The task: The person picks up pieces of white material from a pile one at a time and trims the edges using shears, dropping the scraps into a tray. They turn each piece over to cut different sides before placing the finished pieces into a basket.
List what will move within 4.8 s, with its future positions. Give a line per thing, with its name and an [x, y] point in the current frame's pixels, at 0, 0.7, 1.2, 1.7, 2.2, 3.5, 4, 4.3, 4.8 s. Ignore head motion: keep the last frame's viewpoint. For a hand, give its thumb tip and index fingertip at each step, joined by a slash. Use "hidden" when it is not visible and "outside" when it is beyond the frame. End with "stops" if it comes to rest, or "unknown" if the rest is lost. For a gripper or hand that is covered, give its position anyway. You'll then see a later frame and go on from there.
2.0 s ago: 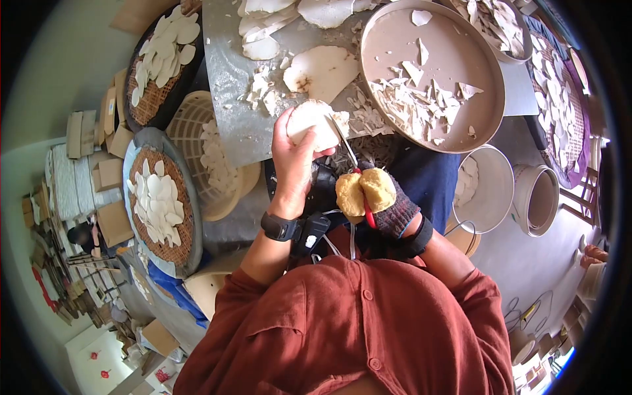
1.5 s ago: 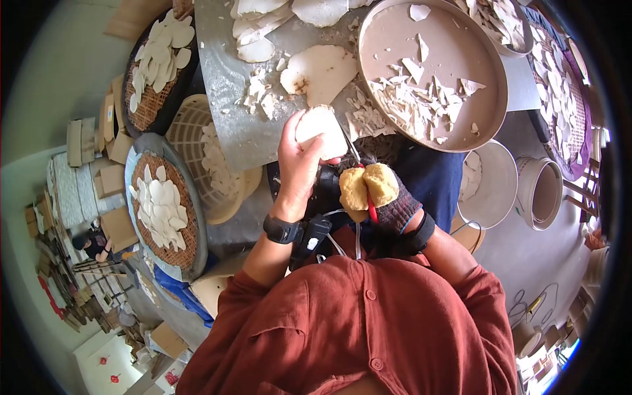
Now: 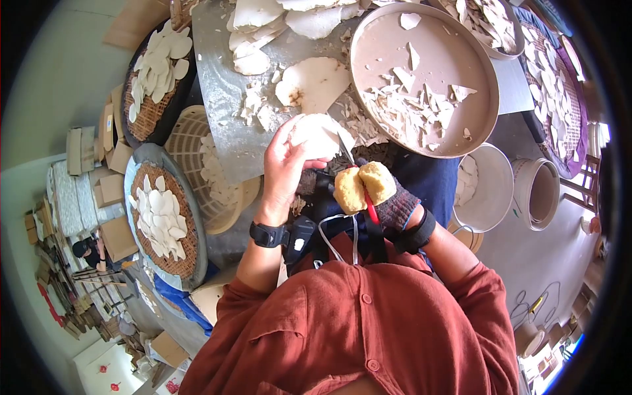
red-handled shears with yellow padding: [358, 175] [357, 181] [358, 177] [355, 181] [356, 177] [381, 169] [542, 137] [407, 175] [343, 177]
rounded white slice: [320, 136] [311, 142] [314, 145] [312, 139] [321, 142] [337, 197] hidden hidden hidden
small white chip: hidden hidden hidden hidden hidden hidden [247, 113] [251, 103] [308, 135]
left hand: [308, 140]/[302, 118] [304, 144]/[306, 125] [305, 143]/[297, 125] [305, 138]/[299, 121] [316, 142]/[309, 124] [344, 189]/[347, 178] [258, 124]/[254, 122] [263, 119]/[256, 119] [309, 143]/[304, 130]
right hand: [351, 180]/[340, 181] [351, 199]/[343, 194] [352, 194]/[345, 184] [348, 205]/[343, 191] [349, 191]/[343, 187] [385, 172]/[366, 174] [490, 168]/[486, 152] [412, 192]/[404, 177] [336, 192]/[330, 184]

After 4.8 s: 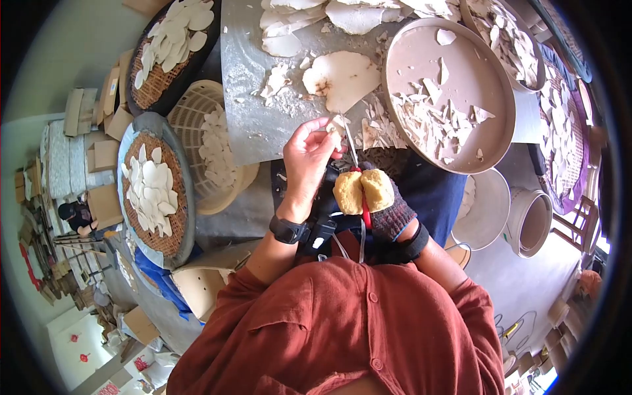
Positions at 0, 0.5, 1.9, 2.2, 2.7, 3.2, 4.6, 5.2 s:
red-handled shears with yellow padding: [358, 175] [362, 175] [351, 184] [348, 189] [366, 169] [379, 171] [371, 173] [346, 186]
small white fragment: hidden hidden [275, 80] [276, 76] [346, 119] [351, 133] [340, 116] hidden
left hand: [335, 135]/[330, 122] [333, 135]/[330, 123] [219, 114]/[216, 107] [271, 79]/[267, 75] [340, 125]/[339, 110] [354, 133]/[356, 123] [338, 115]/[338, 108] [225, 108]/[222, 100]
right hand: [350, 189]/[344, 181] [349, 197]/[345, 184] [350, 200]/[346, 196] [345, 211]/[342, 197] [352, 190]/[349, 174] [374, 185]/[363, 180] [358, 204]/[355, 186] [345, 211]/[344, 200]

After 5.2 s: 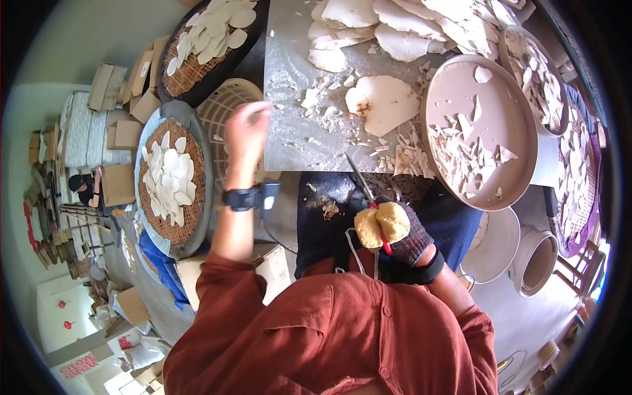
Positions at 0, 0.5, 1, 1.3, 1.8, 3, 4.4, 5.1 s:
red-handled shears with yellow padding: [374, 207] [384, 203] [386, 217] [387, 218] [385, 221] [388, 219] [401, 197] [401, 194]
small white scrap: [311, 98] [338, 122] hidden hidden hidden hidden hidden hidden
oval white slice: [328, 59] [328, 59] [328, 59] [328, 59] [328, 59] [337, 56] [380, 157] [375, 156]
left hand: [268, 113]/[266, 104] [337, 131]/[339, 122] [332, 86]/[329, 85] [358, 71]/[357, 71] [347, 95]/[341, 91] [344, 60]/[329, 45] [377, 167]/[369, 140] [369, 165]/[363, 136]
right hand: [370, 231]/[370, 221] [377, 225]/[372, 216] [383, 241]/[382, 222] [381, 243]/[382, 222] [380, 249]/[380, 222] [382, 246]/[385, 218] [394, 207]/[383, 198] [392, 207]/[386, 198]

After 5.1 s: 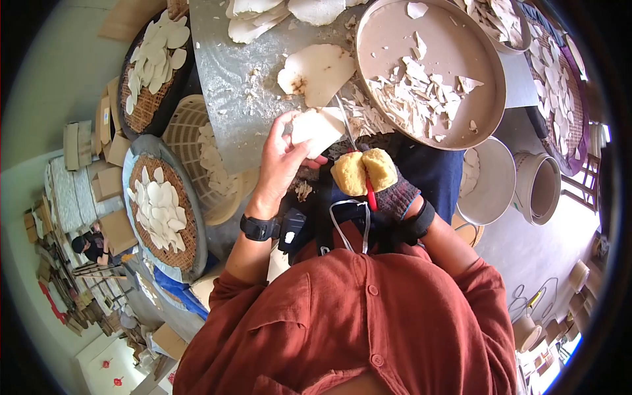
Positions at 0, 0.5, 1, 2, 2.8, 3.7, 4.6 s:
oval white slice: [317, 129] [307, 119] [314, 123] [328, 108] [328, 120] [324, 122] [318, 120]
left hand: [312, 140]/[300, 113] [309, 123]/[292, 101] [315, 126]/[306, 103] [318, 116]/[304, 98] [317, 124]/[316, 105] [321, 125]/[315, 105] [315, 121]/[306, 98]
right hand: [353, 175]/[345, 167] [345, 187]/[340, 174] [346, 184]/[342, 179] [348, 190]/[349, 162] [349, 174]/[350, 164] stops

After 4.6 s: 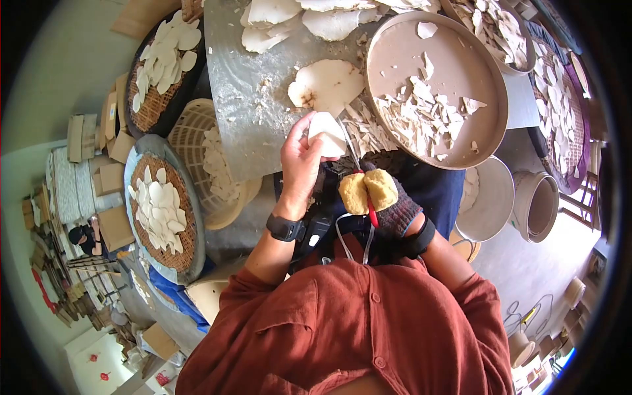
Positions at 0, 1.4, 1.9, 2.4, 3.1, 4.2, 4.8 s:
red-handled shears with yellow padding: [362, 176] [479, 186] [517, 223] [433, 189] [373, 172] [374, 174] [368, 183]
oval white slice: [327, 135] [448, 199] hidden hidden hidden hidden hidden
large white slice with brown spot: [327, 85] [327, 85] [327, 85] [327, 88] [312, 137] [320, 114] [332, 112]
left hand: [323, 135]/[316, 113] [385, 168]/[384, 153] [314, 117]/[313, 106] [304, 96]/[292, 80] [288, 149]/[284, 131] [314, 144]/[315, 130] [310, 129]/[302, 107]
right hand: [355, 191]/[348, 184] [457, 209]/[457, 191] [512, 230]/[522, 220] [433, 193]/[420, 189] [374, 196]/[363, 172] [374, 198]/[360, 174] [361, 202]/[356, 194]

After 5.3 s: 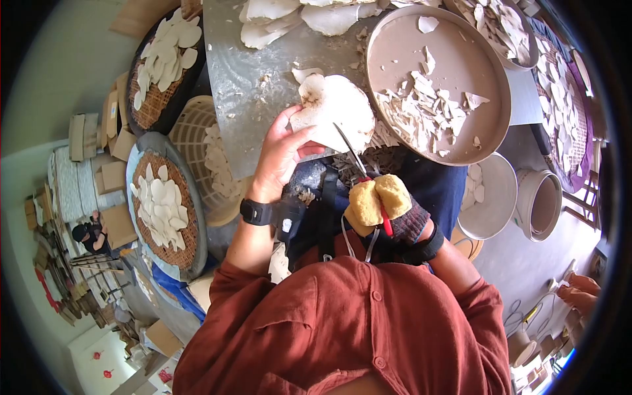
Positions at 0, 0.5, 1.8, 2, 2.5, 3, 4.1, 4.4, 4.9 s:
red-handled shears with yellow padding: [369, 183] [378, 194] [365, 184] [356, 201] [382, 170] [373, 174] [367, 178] [370, 178] [352, 192]
large white slice with brown spot: [334, 112] [275, 96] [288, 86] stops
elongated white strip: hidden hidden [351, 111] [351, 111] [331, 123] [339, 141] [326, 129] [225, 129] hidden
left hand: [310, 125]/[304, 106] [248, 101]/[256, 92] [289, 106]/[267, 82] [309, 106]/[319, 80] [328, 131]/[327, 120] [331, 153]/[332, 128] [316, 127]/[314, 118] [219, 131]/[213, 121] [284, 86]/[265, 67]
right hand: [376, 193]/[361, 192] [384, 203]/[377, 209] [370, 189]/[354, 185] [358, 211]/[348, 200] [380, 184]/[368, 184] [377, 178]/[363, 171] [358, 189]/[352, 189] [364, 197]/[357, 194] [350, 214]/[347, 198]

